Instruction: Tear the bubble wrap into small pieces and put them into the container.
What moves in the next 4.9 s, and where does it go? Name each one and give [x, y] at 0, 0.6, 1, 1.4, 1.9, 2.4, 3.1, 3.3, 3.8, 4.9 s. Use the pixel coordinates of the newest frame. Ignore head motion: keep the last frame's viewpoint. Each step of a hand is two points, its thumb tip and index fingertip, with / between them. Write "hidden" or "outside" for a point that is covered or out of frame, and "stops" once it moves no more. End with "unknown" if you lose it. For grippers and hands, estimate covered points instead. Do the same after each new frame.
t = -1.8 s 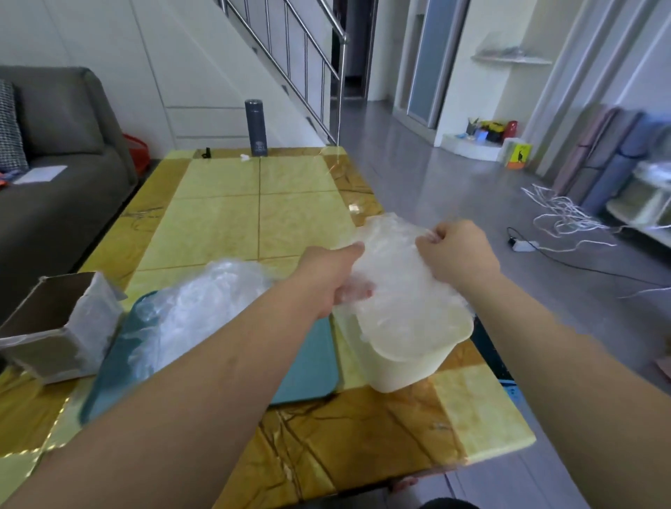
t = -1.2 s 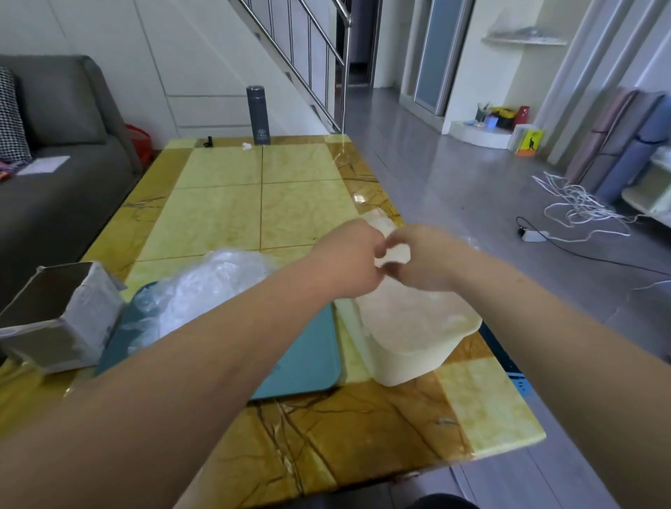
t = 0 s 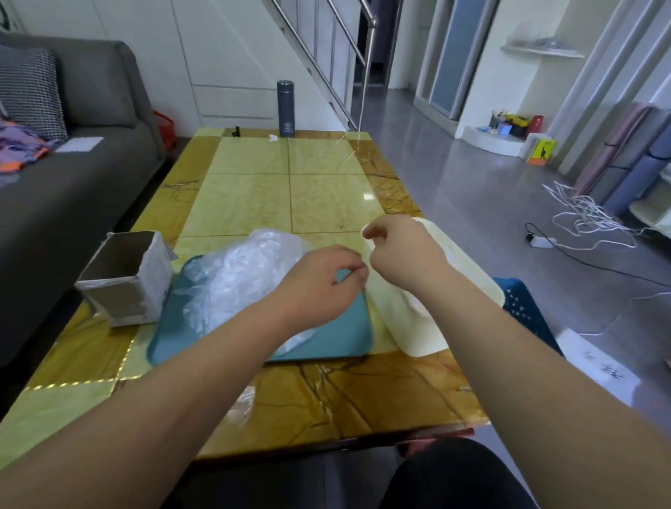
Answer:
clear plastic glove: [433, 285] [425, 269] stops
clear plastic glove: hidden [275, 327] [260, 301] [278, 332] [256, 290] [300, 303] [286, 319] [271, 318] [282, 359] [283, 366]
left hand: [364, 270]/[366, 277] [268, 341]/[262, 346] [243, 290]/[242, 301] [263, 319]/[263, 313] [235, 283]/[249, 283] [229, 318]/[238, 312] [216, 284]/[224, 282] [238, 294]/[251, 290] [256, 292]/[258, 306] [264, 328]/[264, 307]
right hand: [378, 248]/[362, 232] [307, 316]/[288, 308] [284, 292]/[290, 288] [286, 297]/[297, 305] [282, 285]/[270, 285] [326, 272]/[321, 272] [324, 277]/[324, 295] [327, 265]/[321, 279] [279, 309]/[277, 320] [272, 326]/[271, 330]

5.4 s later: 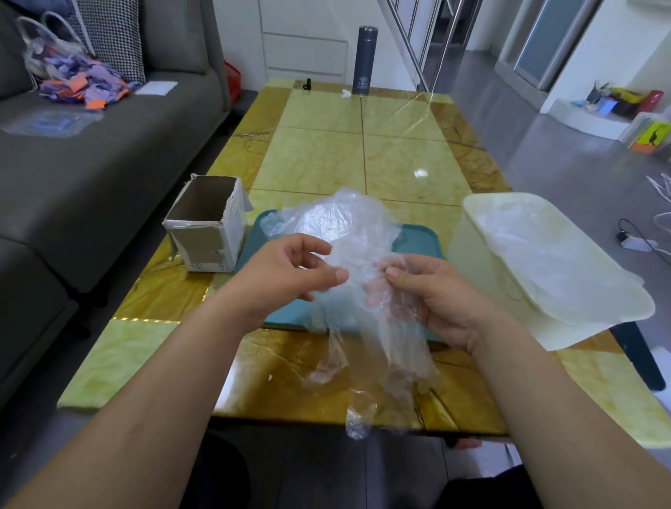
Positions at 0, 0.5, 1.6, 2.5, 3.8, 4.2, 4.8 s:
clear plastic glove: [375, 331] [397, 302] [355, 319] [380, 277] [565, 281] [540, 301] [540, 261]
left hand: [345, 275]/[331, 254] [313, 331]/[314, 329] [334, 231]/[347, 253] [347, 257]/[353, 264] [556, 230]/[557, 237] [550, 245]/[554, 250] [476, 212]/[491, 215]
right hand: [386, 274]/[375, 270] [424, 255]/[415, 246] [394, 263]/[383, 260] [413, 257]/[404, 275] [553, 248]/[548, 244] [530, 274]/[524, 273] [529, 223]/[515, 231]

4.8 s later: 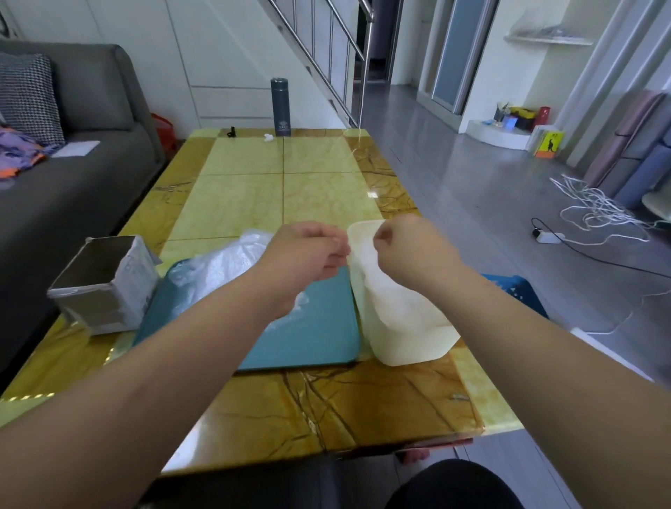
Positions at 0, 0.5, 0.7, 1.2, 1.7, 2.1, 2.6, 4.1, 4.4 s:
clear plastic glove: hidden [251, 303] [253, 300] [229, 300] [226, 310] [230, 333] [243, 313] [239, 329] [245, 321]
left hand: [336, 244]/[348, 245] [244, 333]/[251, 315] [239, 329]/[241, 327] [232, 301]/[221, 277] [225, 291]/[234, 295] [229, 301]/[230, 307] [171, 263]/[180, 271] [213, 290]/[215, 292] [207, 295]/[219, 302]
right hand: [390, 245]/[380, 254] [274, 301]/[267, 288] [274, 306]/[272, 295] [245, 297]/[258, 253] [262, 284]/[260, 290] [246, 289]/[270, 304] [301, 279]/[303, 299] [258, 288]/[248, 295] [269, 288]/[262, 300]

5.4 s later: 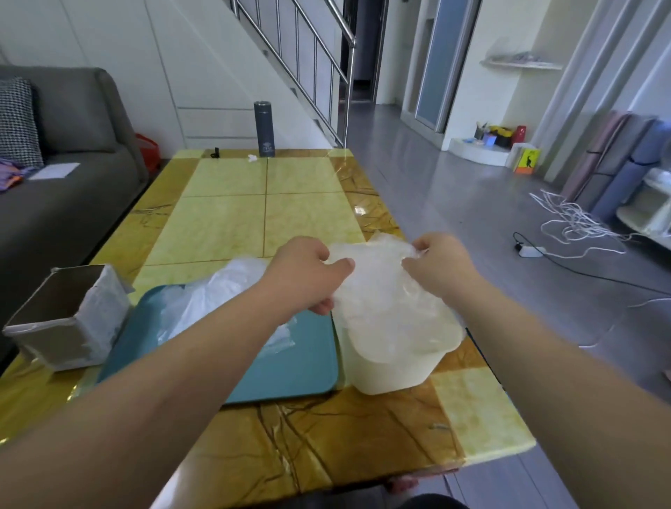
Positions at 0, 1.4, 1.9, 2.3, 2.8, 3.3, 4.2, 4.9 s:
clear plastic glove: hidden [228, 303] [232, 330] [211, 324] [217, 360] [217, 396] [208, 393] [214, 411]
left hand: [350, 259]/[330, 259] [267, 330]/[270, 319] [219, 352]/[225, 342] [197, 325]/[196, 305] [178, 324]/[184, 313] [180, 313]/[193, 318] [188, 332]/[187, 342] [218, 355]/[220, 355]
right hand: [410, 261]/[415, 259] [317, 264]/[301, 249] [253, 344]/[249, 333] [205, 339]/[232, 267] [224, 320]/[239, 328] [227, 350]/[235, 320] [220, 345]/[250, 338] [229, 299]/[221, 340]

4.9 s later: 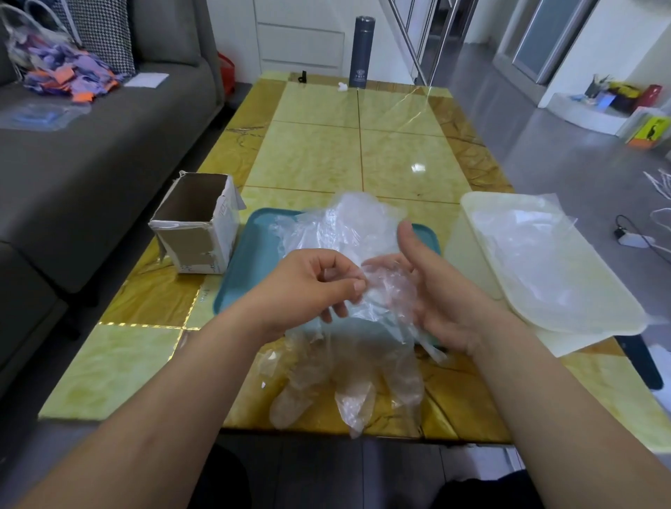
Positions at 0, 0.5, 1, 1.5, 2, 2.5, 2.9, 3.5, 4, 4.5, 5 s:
clear plastic glove: [356, 341] [362, 343] [353, 323] [350, 303] [354, 299] [372, 326] [392, 314] [490, 215] [546, 250] [536, 278] [516, 300]
left hand: [358, 286]/[359, 286] [364, 301]/[355, 261] [338, 266]/[341, 280] [313, 233]/[326, 262] [344, 284]/[344, 291] [355, 298]/[350, 305] [377, 297]/[371, 292] [502, 197]/[495, 215] [560, 222]/[537, 239] [542, 264]/[523, 246] [531, 285]/[522, 284]
right hand: [393, 228]/[361, 271] [378, 299]/[364, 286] [399, 261]/[391, 260] [394, 280]/[384, 281] [398, 240]/[386, 274] [417, 272]/[408, 256] [431, 249]/[435, 257] [568, 180]/[558, 201] [585, 222]/[592, 242] [548, 244]/[538, 223] [530, 292]/[525, 284]

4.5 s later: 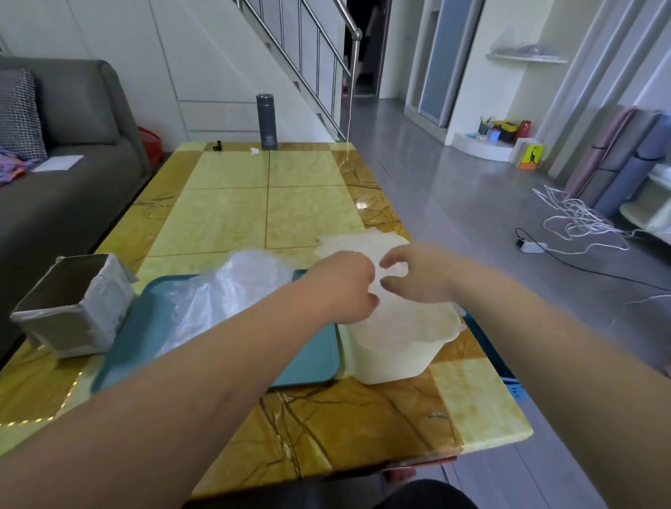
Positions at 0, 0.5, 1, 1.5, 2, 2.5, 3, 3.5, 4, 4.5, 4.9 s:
clear plastic glove: [393, 304] [389, 325] [394, 279] stops
clear plastic glove: hidden hidden [228, 322] [222, 333] [197, 330] [200, 339] [230, 360] [228, 340] [207, 337] [189, 389] [189, 398]
left hand: [376, 294]/[368, 280] [381, 312]/[377, 312] [204, 340]/[212, 333] [201, 344]/[201, 349] [182, 305]/[179, 299] [168, 303]/[171, 303] [199, 352]/[198, 350] [159, 317]/[164, 313] [160, 320]/[158, 320] [167, 348]/[179, 340] [181, 347]/[182, 346]
right hand: [380, 277]/[380, 258] [387, 317]/[389, 310] [243, 296]/[229, 288] [245, 353]/[221, 321] [207, 301]/[203, 314] [217, 300]/[217, 312] [225, 323]/[242, 324] [264, 315]/[257, 300] [252, 288]/[249, 292] [196, 335]/[194, 332] [201, 333]/[191, 358]

